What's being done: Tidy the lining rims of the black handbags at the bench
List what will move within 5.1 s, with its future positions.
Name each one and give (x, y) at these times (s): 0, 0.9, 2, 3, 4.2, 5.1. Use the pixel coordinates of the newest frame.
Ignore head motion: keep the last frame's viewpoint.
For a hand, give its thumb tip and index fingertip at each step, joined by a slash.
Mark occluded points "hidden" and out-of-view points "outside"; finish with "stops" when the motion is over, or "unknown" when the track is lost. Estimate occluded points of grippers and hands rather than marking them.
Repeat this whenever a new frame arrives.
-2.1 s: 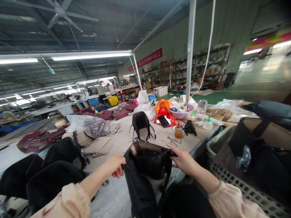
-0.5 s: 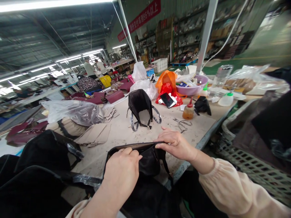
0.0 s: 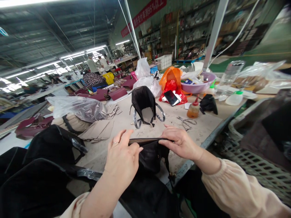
black handbag: (146, 180) (144, 178) (141, 179) (139, 178) (135, 180) (144, 181)
left hand: (139, 147)/(137, 152) (138, 142)/(138, 148) (138, 142)/(138, 148) (136, 140)/(132, 148) (129, 143)/(127, 149) (138, 139)/(138, 145)
right hand: (161, 141)/(163, 146) (155, 147)/(156, 143) (147, 146)/(151, 145) (148, 140)/(156, 144) (142, 142)/(147, 145) (147, 142)/(150, 145)

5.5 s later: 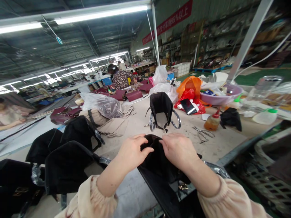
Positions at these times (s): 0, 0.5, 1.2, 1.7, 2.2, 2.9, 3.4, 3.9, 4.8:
black handbag: (161, 174) (161, 172) (162, 174) (161, 173) (164, 176) (167, 182) (168, 174) stops
left hand: (152, 148)/(149, 144) (151, 139)/(148, 144) (152, 138)/(149, 143) (150, 138)/(150, 142) (144, 150)/(145, 133) (155, 141)/(154, 142) (155, 137)/(153, 138) (155, 136)/(155, 138) (154, 137)/(153, 140)
right hand: (163, 140)/(165, 145) (164, 141)/(167, 146) (164, 143)/(166, 146) (157, 139)/(160, 143) (158, 136)/(161, 139) (165, 141)/(169, 146) (165, 140)/(172, 146) (161, 138)/(169, 143) (160, 136)/(166, 140)

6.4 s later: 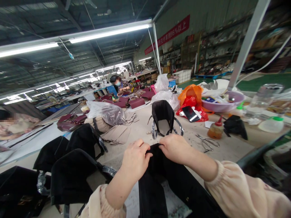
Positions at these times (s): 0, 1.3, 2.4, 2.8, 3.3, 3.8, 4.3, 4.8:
left hand: (149, 153)/(149, 151) (147, 153)/(146, 153) (151, 154)/(150, 154) (149, 150)/(151, 152) (151, 151)/(153, 150) (149, 148)/(151, 148) stops
right hand: (161, 145)/(163, 148) (161, 145)/(163, 148) (161, 145)/(163, 149) (161, 145)/(163, 148) (161, 145)/(163, 148) (160, 146)/(158, 144) (158, 144)/(161, 145) (157, 145)/(160, 145)

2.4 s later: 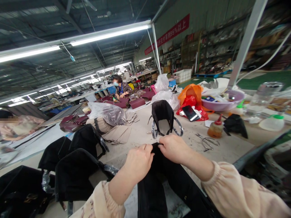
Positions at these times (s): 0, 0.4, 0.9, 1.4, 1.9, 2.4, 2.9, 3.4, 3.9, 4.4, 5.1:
black handbag: (167, 180) (167, 180) (168, 181) (168, 180) (168, 179) (168, 179) (168, 179) (167, 178) (167, 178) (165, 179) (162, 176)
left hand: (150, 153)/(150, 153) (149, 149)/(151, 151) (150, 150)/(152, 149) (149, 148)/(150, 147) (149, 147)/(150, 149) (148, 146)/(149, 148) (148, 146)/(149, 148) (148, 146)/(150, 148) (148, 146)/(149, 148) (148, 149)/(146, 144) (144, 149)/(146, 149)
right hand: (160, 144)/(162, 148) (160, 144)/(162, 147) (161, 144)/(162, 147) (160, 145)/(157, 143) (157, 143)/(160, 144) (157, 144)/(160, 144) (157, 143)/(160, 145) (157, 144)/(159, 144) (155, 143)/(155, 144) (154, 143)/(156, 145) (154, 143)/(158, 145)

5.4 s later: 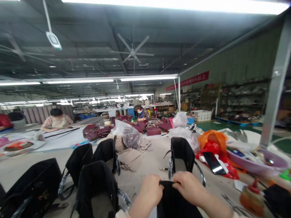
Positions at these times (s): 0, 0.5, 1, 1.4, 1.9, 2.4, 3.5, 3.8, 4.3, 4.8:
black handbag: (175, 203) (168, 199) outside outside outside outside outside outside outside outside
left hand: (161, 186)/(161, 188) (156, 187)/(155, 186) (156, 188)/(155, 189) (158, 187)/(156, 188) (159, 186)/(157, 190) (160, 186)/(157, 191) (162, 187)/(158, 187) (163, 183)/(162, 185) stops
right hand: (175, 184)/(177, 189) (175, 186)/(175, 190) (174, 186)/(175, 190) (175, 186)/(170, 178) (172, 187)/(170, 187) (172, 185)/(173, 187) (173, 184)/(174, 188) (172, 181)/(173, 185) (172, 179)/(174, 182) (171, 180)/(174, 181)

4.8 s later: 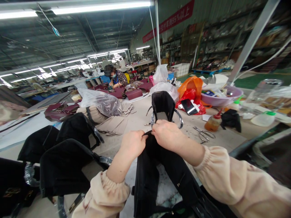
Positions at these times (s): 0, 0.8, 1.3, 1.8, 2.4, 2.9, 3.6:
black handbag: (164, 171) (165, 170) (167, 168) (169, 168) (169, 167) (168, 162) (172, 167)
left hand: (146, 136)/(143, 139) (147, 136)/(144, 141) (147, 136)/(143, 142) (153, 137)/(153, 134) (154, 133)/(151, 135) (154, 131)/(152, 136) (155, 131)/(154, 136)
right hand: (153, 132)/(155, 132) (154, 131)/(156, 131) (157, 133)/(156, 128) (157, 132)/(155, 132) (159, 133)/(158, 131) stops

